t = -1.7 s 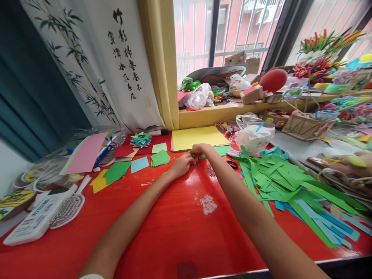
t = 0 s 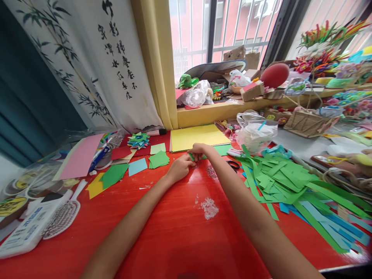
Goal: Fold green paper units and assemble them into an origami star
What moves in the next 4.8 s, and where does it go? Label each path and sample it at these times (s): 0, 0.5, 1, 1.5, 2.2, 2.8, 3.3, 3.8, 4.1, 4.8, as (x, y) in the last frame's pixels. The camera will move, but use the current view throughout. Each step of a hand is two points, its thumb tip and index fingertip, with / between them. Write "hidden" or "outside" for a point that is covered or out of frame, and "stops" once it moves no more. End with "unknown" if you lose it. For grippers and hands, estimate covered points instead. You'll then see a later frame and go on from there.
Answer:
left hand: (188, 164)/(196, 167) (190, 165)/(195, 169) (187, 167)/(191, 172) (190, 166)/(197, 169) (188, 170)/(192, 174) (190, 168)/(196, 169) (189, 170)/(196, 170) (185, 173)/(197, 162) (187, 172)/(197, 168) (186, 171)/(197, 167)

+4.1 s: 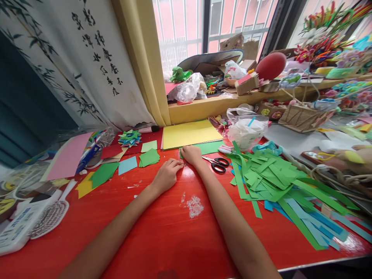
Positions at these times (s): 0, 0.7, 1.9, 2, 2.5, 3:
left hand: (175, 170)/(185, 166) (174, 170)/(186, 165) (176, 169)/(184, 166) (177, 168)/(182, 167) (188, 175)/(182, 174) (203, 197)/(209, 179)

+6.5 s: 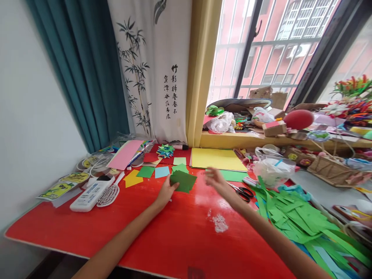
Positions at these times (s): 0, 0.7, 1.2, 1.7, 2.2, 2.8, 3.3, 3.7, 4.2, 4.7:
stack of dark green paper squares: (183, 181) (201, 193) (201, 194) (202, 193) (202, 191) (201, 192) (201, 191) (201, 192) (156, 164) (146, 170)
dark green paper squares: (146, 172) (149, 170) (149, 168) (166, 166) (202, 189) (203, 192) (202, 191) (202, 192) (156, 164) (147, 170)
left hand: (181, 182)/(179, 176) (152, 171)/(147, 167) (150, 171)/(145, 167) (163, 167)/(162, 163) (201, 196)/(199, 185) (198, 195)/(198, 180) (197, 196)/(197, 180) (199, 195)/(198, 186) (156, 166)/(151, 160) (147, 171)/(140, 162)

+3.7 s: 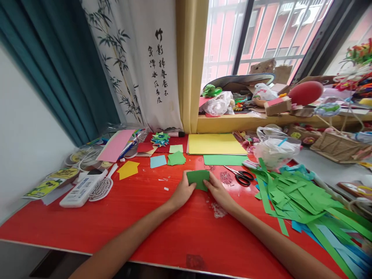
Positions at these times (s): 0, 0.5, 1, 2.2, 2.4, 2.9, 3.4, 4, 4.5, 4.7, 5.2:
stack of dark green paper squares: (198, 180) (149, 154) (141, 162) (142, 162) (141, 162) (141, 161) (140, 162) (141, 161) (140, 161) (138, 160) (131, 154)
dark green paper squares: (198, 180) (148, 154) (140, 162) stops
left hand: (197, 183)/(194, 174) (149, 156)/(143, 150) (141, 163)/(132, 154) (144, 165)/(143, 162) (143, 165)/(143, 162) (140, 161)/(138, 162) (138, 160)/(136, 163) (143, 166)/(143, 159) (139, 162)/(138, 163) (137, 160)/(134, 162) (129, 154)/(128, 155)
right hand: (205, 180)/(201, 171) (207, 177)/(204, 170) (207, 177)/(205, 170) (206, 180)/(201, 177) stops

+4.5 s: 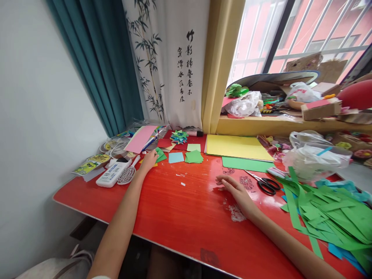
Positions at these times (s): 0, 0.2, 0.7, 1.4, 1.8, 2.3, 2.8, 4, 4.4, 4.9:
stack of dark green paper squares: (159, 154) (158, 153) (153, 147) (218, 174) (217, 175) (218, 176) (220, 174) (218, 177) (218, 177) (220, 181)
left hand: (158, 155)/(158, 156) (157, 153)/(154, 155) (151, 146)/(149, 148) (211, 173)/(213, 172) (211, 174)/(208, 165) (210, 174)/(209, 170) (208, 173)/(205, 166) (156, 156)/(155, 150) (189, 162)/(191, 159) (214, 185)/(213, 183)
right hand: (223, 181)/(218, 179) (223, 181)/(217, 179) (223, 180)/(218, 178) (224, 180)/(220, 186) (226, 179)/(220, 177) (226, 179)/(222, 175) (231, 177)/(226, 175) (226, 181)/(221, 175) (226, 181)/(222, 174) (222, 185)/(222, 174)

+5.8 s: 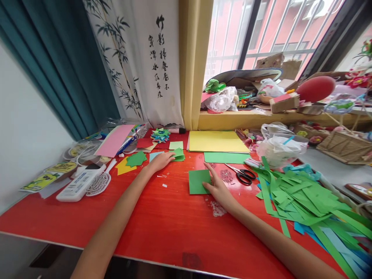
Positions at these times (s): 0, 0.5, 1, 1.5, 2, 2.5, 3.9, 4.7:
stack of dark green paper squares: (199, 182) (199, 182) (199, 182) (199, 182) (199, 182) (199, 182) (202, 175) (205, 174)
light green paper squares: (178, 154) (178, 156) (178, 156) (178, 156) (177, 154) (173, 148) (199, 168) (200, 169)
left hand: (174, 159)/(176, 155) (172, 159)/(176, 155) (172, 158)/(176, 153) (176, 161)/(176, 156) (172, 158)/(171, 159) (169, 153)/(167, 155) (190, 167)/(188, 164) (189, 167)/(186, 168)
right hand: (205, 184)/(203, 165) (206, 184)/(205, 164) (206, 184)/(205, 164) (206, 184)/(204, 164) (206, 184)/(203, 164) (205, 183)/(198, 171) (213, 169)/(205, 169) (215, 169)/(208, 168)

